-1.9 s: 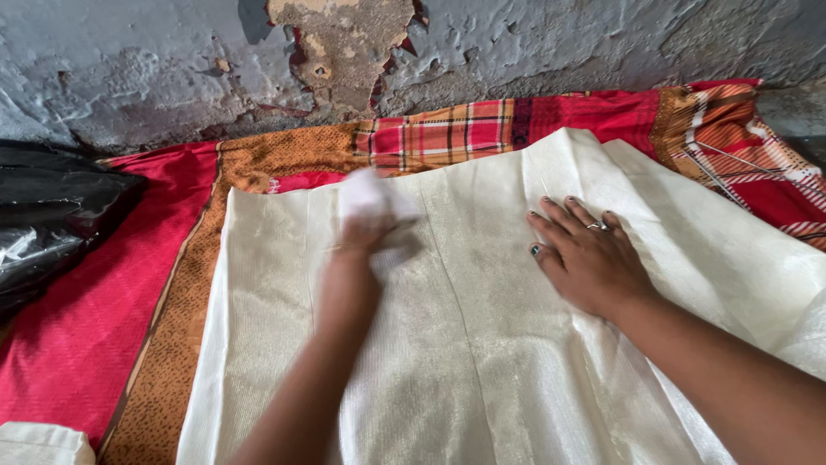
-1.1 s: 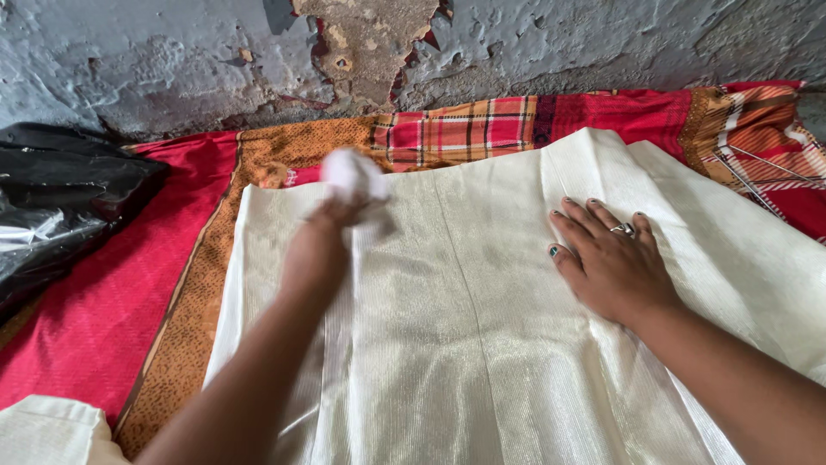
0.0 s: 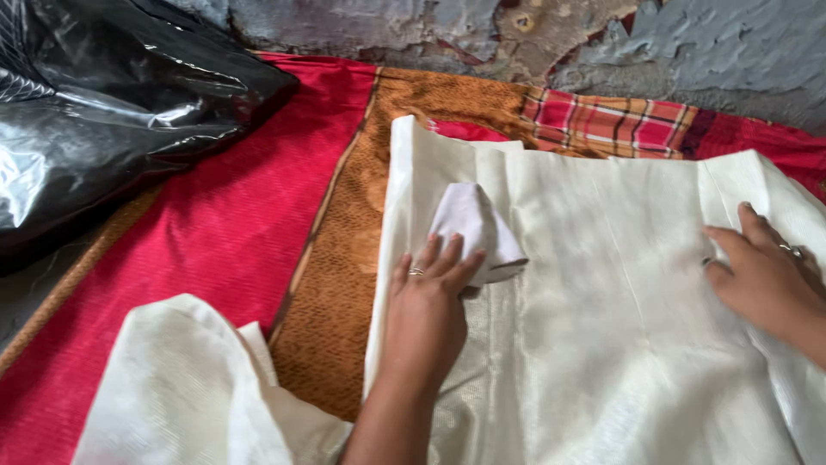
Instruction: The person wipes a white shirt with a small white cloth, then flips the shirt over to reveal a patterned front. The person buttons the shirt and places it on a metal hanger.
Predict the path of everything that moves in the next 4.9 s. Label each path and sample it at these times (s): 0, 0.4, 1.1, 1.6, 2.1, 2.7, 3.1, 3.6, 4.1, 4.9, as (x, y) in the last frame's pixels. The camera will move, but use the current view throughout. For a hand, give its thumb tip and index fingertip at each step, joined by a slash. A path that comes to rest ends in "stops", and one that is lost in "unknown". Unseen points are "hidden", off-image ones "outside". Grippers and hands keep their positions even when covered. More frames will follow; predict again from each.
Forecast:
small white cloth: (474, 235) (473, 225) (486, 236) (466, 233) (472, 264) (466, 192) (402, 247) (462, 159) (531, 194) (476, 170)
left hand: (460, 285)/(481, 252) (461, 278)/(489, 252) (468, 282)/(484, 265) (439, 288)/(463, 271) (365, 264)/(376, 250) (390, 265)/(390, 248) (393, 275)/(363, 249) (399, 277)/(403, 252) (402, 278)/(398, 248) (401, 273)/(405, 246)
right hand: (707, 264)/(706, 225) (593, 321)/(592, 274) (607, 329)/(606, 281) (470, 256)/(489, 206) (483, 279)/(438, 242) (458, 199)/(426, 184) (414, 284)/(372, 270) (483, 171)/(445, 149) (544, 224)/(505, 195) (498, 181)/(458, 157)

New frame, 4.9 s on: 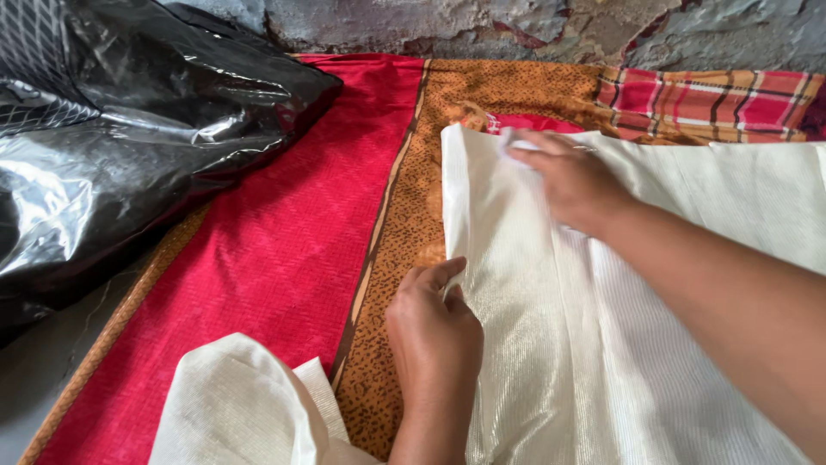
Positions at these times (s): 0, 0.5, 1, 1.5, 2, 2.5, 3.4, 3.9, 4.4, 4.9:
small white cloth: (532, 168) (530, 226) (594, 259) (791, 241) (510, 219) (645, 173) (463, 211) (695, 158) (518, 162) (537, 281)
left hand: (455, 292)/(458, 260) (471, 280)/(460, 246) (517, 283)/(521, 228) (534, 299)/(515, 237) (512, 296)/(495, 252) (521, 294)/(499, 243) (506, 300)/(483, 251) (517, 293)/(478, 240) (520, 295)/(482, 243) (504, 293)/(477, 240)
right hand: (557, 179)/(510, 154) (538, 274)/(506, 240) (626, 272)/(578, 227) (792, 294)/(773, 240) (538, 254)/(495, 234) (670, 194)/(623, 145) (492, 244)/(447, 230) (713, 175)/(671, 132) (566, 197)/(502, 179) (569, 319)/(540, 288)

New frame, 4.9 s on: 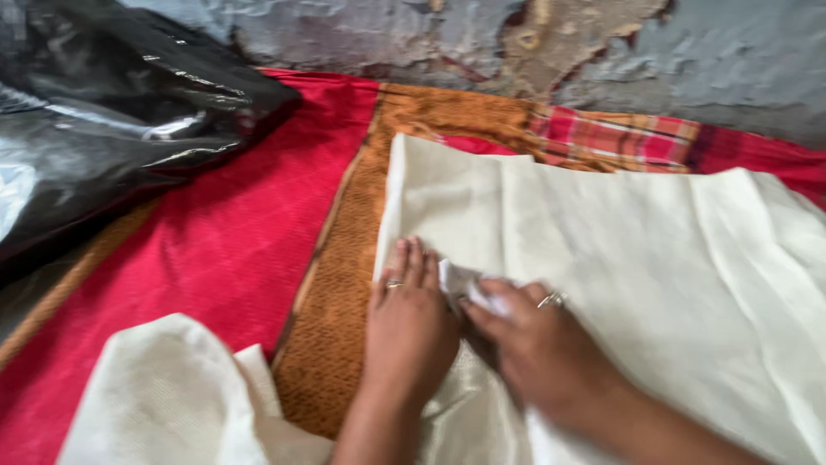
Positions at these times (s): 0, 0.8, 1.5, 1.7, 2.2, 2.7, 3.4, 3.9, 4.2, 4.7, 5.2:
small white cloth: (475, 288) (526, 292) (514, 282) (599, 276) (494, 255) (657, 286) (543, 264) (698, 271) (483, 239) (685, 245) (621, 253)
left hand: (446, 299)/(424, 250) (489, 302)/(479, 256) (486, 307)/(486, 256) (484, 309)/(485, 258) (491, 318)/(485, 263) (499, 326)/(468, 278) (517, 300)/(495, 253) (517, 297)/(501, 251) (512, 298)/(495, 252) (519, 294)/(495, 246) (526, 302)/(499, 259)
right hand: (502, 322)/(477, 295) (534, 345)/(519, 298) (539, 332)/(505, 288) (626, 341)/(587, 277) (525, 298)/(495, 265) (670, 335)/(656, 288) (556, 277)/(532, 238) (713, 297)/(683, 253) (520, 266)/(480, 242) (694, 250)/(665, 219) (638, 282)/(606, 249)

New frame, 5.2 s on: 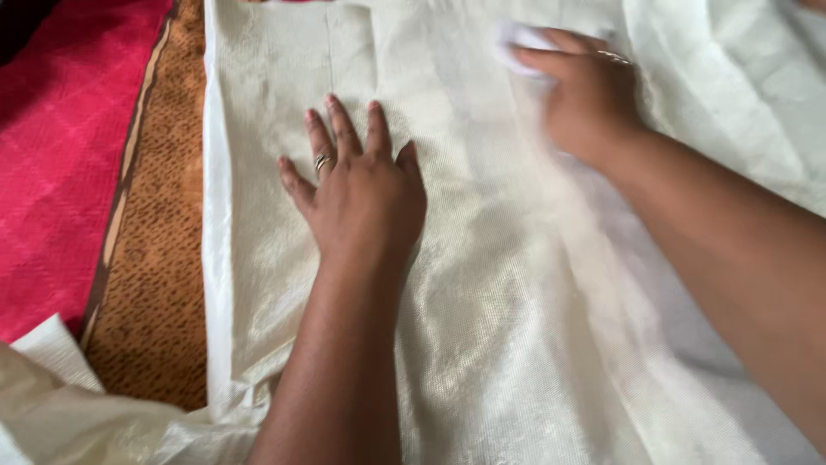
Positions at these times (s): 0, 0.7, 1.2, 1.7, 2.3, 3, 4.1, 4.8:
small white cloth: (532, 52) (508, 41) (503, 113) (652, 71) (673, 91) (671, 147) (772, 109) (736, 149)
left hand: (405, 146)/(369, 98) (439, 148)/(420, 92) (440, 156)/(422, 99) (447, 148)/(422, 91) (447, 149)/(430, 87) (514, 184)/(510, 116) (512, 181)/(509, 121) (732, 215)/(711, 148)
right hand: (556, 86)/(513, 51) (517, 94)/(472, 58) (539, 125)/(499, 62) (651, 107)/(636, 54) (676, 135)/(650, 84) (669, 204)/(654, 127) (767, 166)/(746, 100) (755, 168)/(725, 137)

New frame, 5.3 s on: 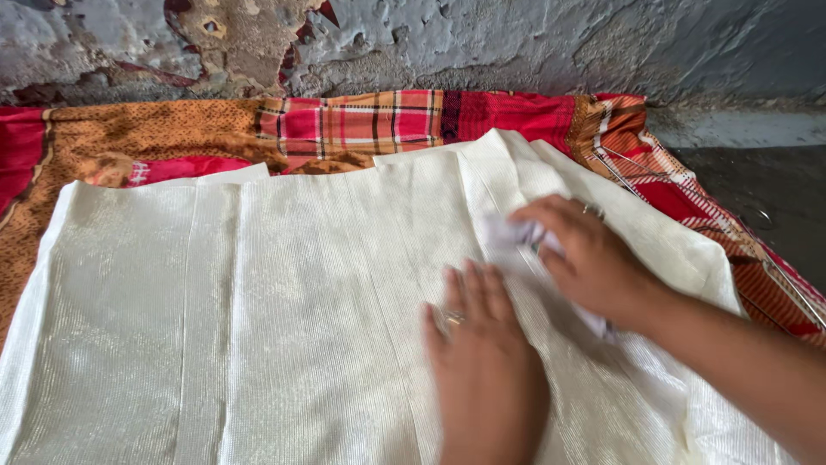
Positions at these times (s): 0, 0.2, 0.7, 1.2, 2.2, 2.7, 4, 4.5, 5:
small white cloth: (536, 248) (492, 285) (492, 229) (528, 179) (431, 227) (553, 238) outside (680, 424) (601, 346)
left hand: (510, 338)/(478, 275) (500, 334)/(438, 269) (470, 328)/(408, 267) (411, 329)/(344, 273) (401, 313)/(339, 261) (390, 306)/(336, 257) outside outside outside
right hand: (545, 256)/(516, 225) (531, 294)/(500, 281) (497, 234)/(476, 203) (539, 203)/(514, 173) (461, 251)/(429, 215) (569, 277)/(544, 242) outside/(463, 426) (683, 446)/(667, 386) (605, 390)/(594, 330)

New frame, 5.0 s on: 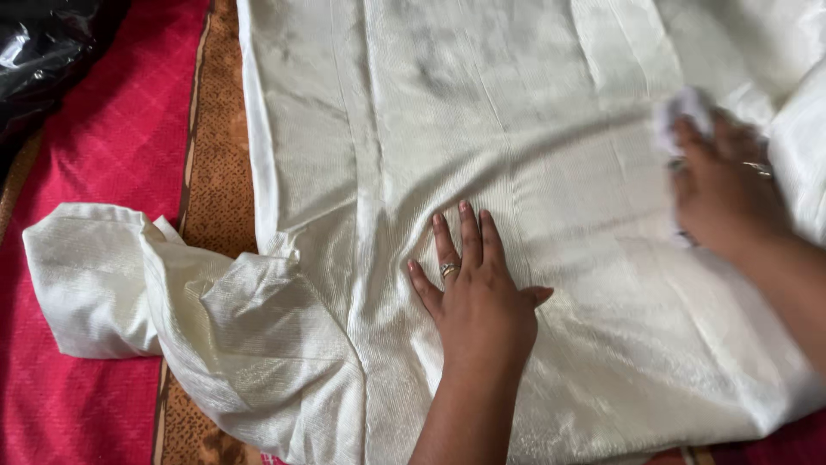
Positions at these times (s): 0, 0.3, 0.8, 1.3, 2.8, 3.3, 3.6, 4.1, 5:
small white cloth: (684, 136) (700, 120) (726, 161) (601, 220) (740, 273) (501, 331) (429, 334) (421, 350) (362, 310)
left hand: (548, 294)/(477, 210) (544, 297)/(471, 215) (540, 300)/(475, 218) (517, 294)/(503, 220) (507, 287)/(497, 218) (425, 357)/(403, 292) (385, 383)/(356, 314) (371, 380)/(347, 312) (471, 324)/(416, 260)
right hand: (678, 174)/(680, 122) (708, 152)/(696, 108) (759, 198)/(713, 150) (629, 287)/(585, 228) (737, 337)/(709, 271) (518, 357)/(493, 310) (457, 389)/(419, 340) (449, 383)/(418, 345) (476, 292)/(466, 235)

